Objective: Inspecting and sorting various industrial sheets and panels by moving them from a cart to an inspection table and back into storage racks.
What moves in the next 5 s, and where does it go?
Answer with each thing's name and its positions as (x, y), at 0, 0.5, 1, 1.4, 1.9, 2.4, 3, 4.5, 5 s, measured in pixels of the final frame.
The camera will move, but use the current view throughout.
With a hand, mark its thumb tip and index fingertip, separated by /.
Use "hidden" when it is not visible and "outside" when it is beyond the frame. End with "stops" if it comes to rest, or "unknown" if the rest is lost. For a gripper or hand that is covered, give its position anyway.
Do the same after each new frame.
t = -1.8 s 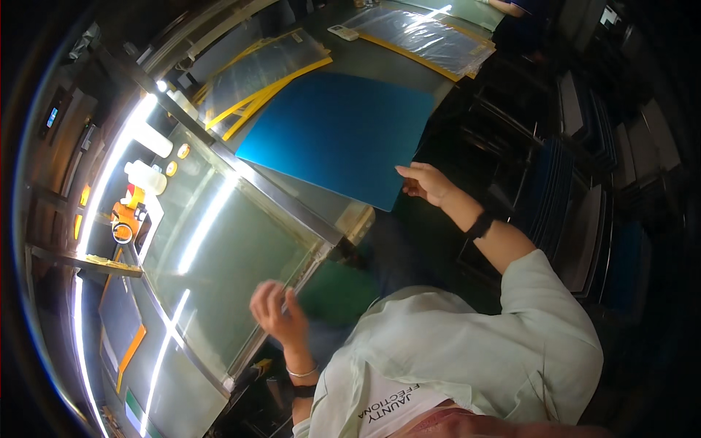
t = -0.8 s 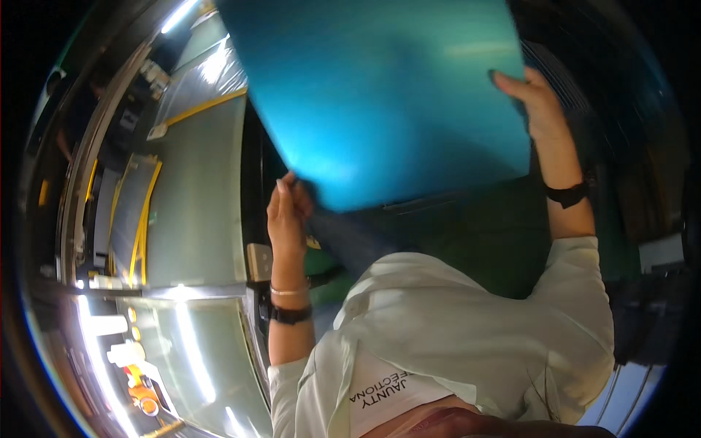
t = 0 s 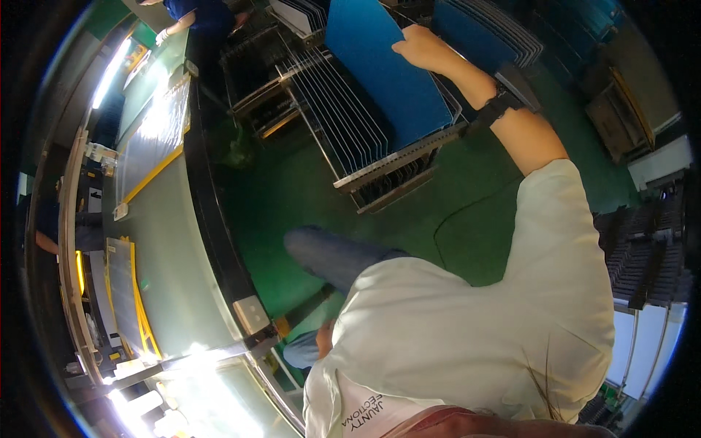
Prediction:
blue panel: (386, 71) (380, 73) (371, 67) (375, 67) (376, 65) (370, 79) hidden hidden hidden
white copper-edged panel: hidden hidden hidden hidden hidden hidden hidden (491, 416) outside
left hand: (334, 320)/(332, 321) (334, 323)/(331, 324) (333, 320)/(331, 322) (331, 318)/(329, 321) (326, 316)/(323, 320) (328, 321)/(326, 325) (342, 349)/(343, 352) (496, 429)/(497, 425) unknown
right hand: (394, 44)/(405, 43) (382, 43)/(394, 43) (371, 41)/(383, 39) (376, 47)/(380, 49) (372, 44)/(378, 49) (341, 5)/(356, 1) (297, 346)/(293, 344) (271, 408)/(273, 409) outside

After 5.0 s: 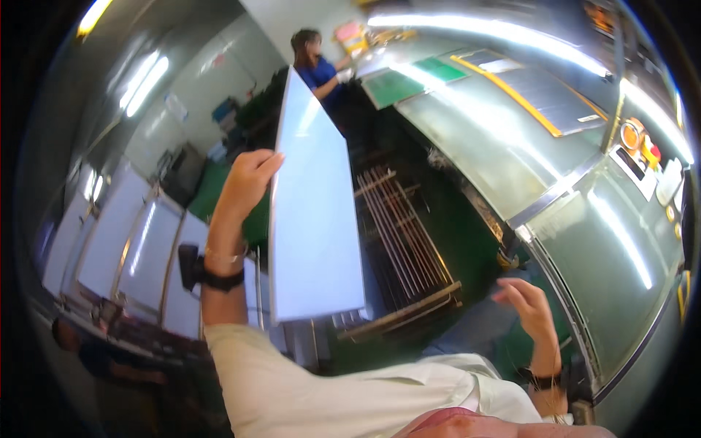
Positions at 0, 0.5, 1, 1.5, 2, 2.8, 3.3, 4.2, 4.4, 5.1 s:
white copper-edged panel: (313, 208) (434, 178) (553, 209) (561, 227) (590, 266) (577, 268) stops
white copper-edged panel: hidden hidden hidden hidden hidden hidden hidden (515, 103) (463, 92) (457, 172)
clear film with line pattern: hidden hidden hidden hidden hidden hidden hidden hidden (462, 89) (454, 170)
left hand: (284, 157)/(274, 174) (339, 158)/(324, 178) (463, 184)/(459, 197) (500, 142)/(515, 168) (577, 160)/(582, 148) (521, 188)/(515, 164) (524, 218)/(518, 191) (445, 119)/(463, 119) (428, 110)/(446, 115) (425, 191)/(443, 179)
right hand: (510, 287)/(503, 280) (516, 235)/(497, 225) (613, 284)/(601, 267) (624, 274)/(610, 259) (550, 334)/(532, 347) (561, 333)/(551, 330) (571, 44)/(570, 59) (622, 130)/(612, 113) (539, 140)/(518, 110) (477, 250)/(480, 238)

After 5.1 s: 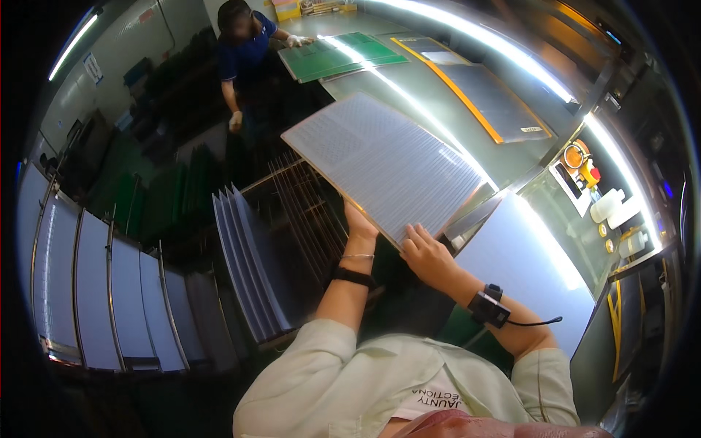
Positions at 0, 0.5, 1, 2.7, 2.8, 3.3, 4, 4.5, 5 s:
white copper-edged panel: (383, 164) (389, 172) (388, 170) (397, 149) stops
clear film with line pattern: (383, 164) (389, 172) (388, 170) (526, 284) (528, 287) (530, 307) (530, 304) (523, 290) (530, 304)
left hand: (347, 186)/(368, 172) (339, 187)/(365, 173) (335, 191)/(363, 175) (450, 200)/(450, 204) (452, 208)/(452, 210) (441, 258)/(442, 244) (430, 254)/(432, 245) (430, 263)/(435, 254) (429, 266)/(436, 244)
right hand: (406, 255)/(411, 243) (405, 267)/(413, 241) (415, 260)/(415, 249) (560, 367)/(564, 355) (556, 372)/(561, 361) (546, 389)/(546, 391) (547, 389)/(548, 393) (549, 389)/(548, 395) (580, 333)/(583, 320)

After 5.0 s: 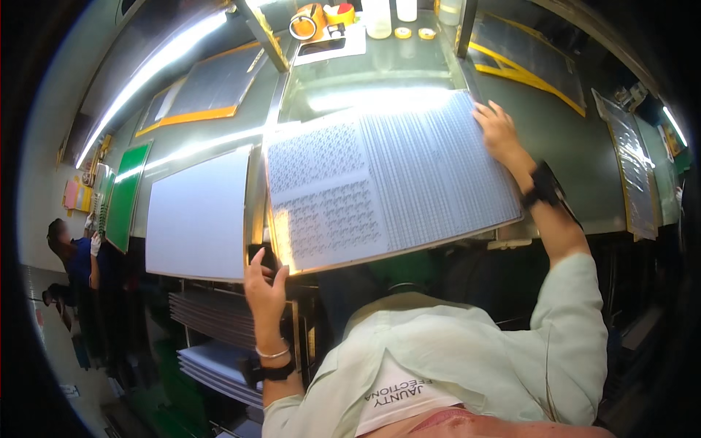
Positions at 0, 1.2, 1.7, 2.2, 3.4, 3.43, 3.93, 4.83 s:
white copper-edged panel: (389, 181) (383, 185) (363, 214) (380, 150) (386, 168) stops
white copper-edged panel: (199, 217) (199, 217) (199, 217) (199, 217) (144, 172) (142, 166) (200, 223) (191, 231)
clear film with line pattern: (389, 181) (380, 188) (356, 227) hidden hidden hidden hidden hidden
clear film with circle and dot pattern: hidden hidden hidden hidden hidden hidden (180, 250) (152, 269)
left hand: (278, 271)/(262, 253) (304, 230)/(270, 211) (234, 267)/(249, 256) (210, 87)/(247, 102) (154, 256)/(143, 253) (150, 251)/(142, 248) (184, 288)/(182, 257) (164, 294)/(163, 283)
right hand: (484, 126)/(473, 113) (507, 244)/(516, 209) (558, 199)/(548, 186) (511, 61)/(500, 62) (124, 160)/(117, 148) (113, 163)/(106, 151) (246, 270)/(226, 264) (200, 278)/(189, 284)

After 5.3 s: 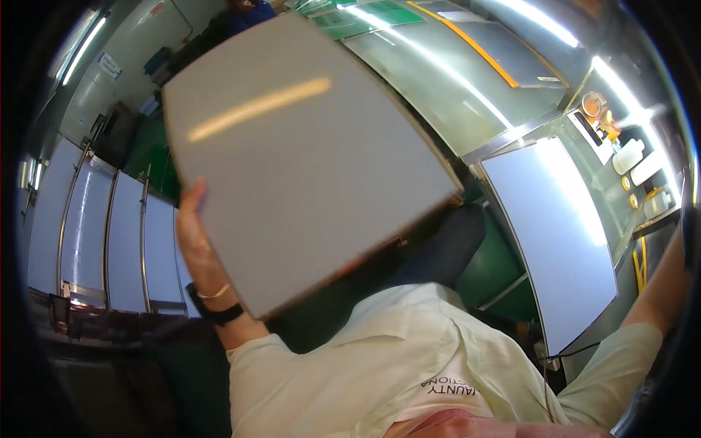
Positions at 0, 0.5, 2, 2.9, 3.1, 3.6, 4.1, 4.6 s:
white copper-edged panel: (301, 164) (253, 184) (299, 171) (315, 172) hidden hidden hidden hidden
clear film with circle and dot pattern: hidden hidden (562, 230) (568, 232) (568, 237) (584, 216) (585, 239) (552, 261)
left hand: (203, 182)/(212, 174) (216, 169)/(213, 161) (278, 143)/(282, 140) (310, 136)/(290, 144) (367, 115)/(347, 103) (534, 132)/(523, 138) (526, 145)/(519, 146) (529, 146)/(522, 145)

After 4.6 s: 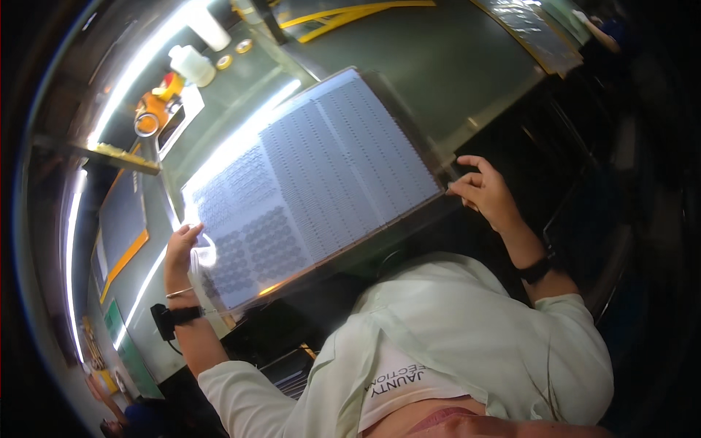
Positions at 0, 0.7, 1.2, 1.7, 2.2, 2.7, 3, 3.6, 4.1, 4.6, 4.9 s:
clear film with circle and dot pattern: (315, 195) (316, 197) (298, 182) (302, 181) (315, 187) (310, 188) (310, 189) (319, 181) (319, 181) (314, 182) (305, 187)
left hand: (199, 224)/(201, 229) (178, 231)/(179, 225) (154, 241)/(153, 231) (163, 241)/(161, 231) (198, 205)/(196, 204) (201, 211)/(191, 198) (198, 208)/(198, 200) (201, 208)/(190, 203) (214, 199)/(193, 197) (244, 294)/(219, 304) (256, 300)/(267, 301)
right hand: (456, 186)/(459, 162) (447, 200)/(452, 206) (439, 186)/(447, 187) (437, 186)/(447, 188) (459, 166)/(470, 168) (459, 156)/(468, 160) (461, 159)/(471, 162) (411, 110)/(392, 93) (370, 70)/(362, 60) (463, 160)/(458, 164) (450, 159)/(438, 160)

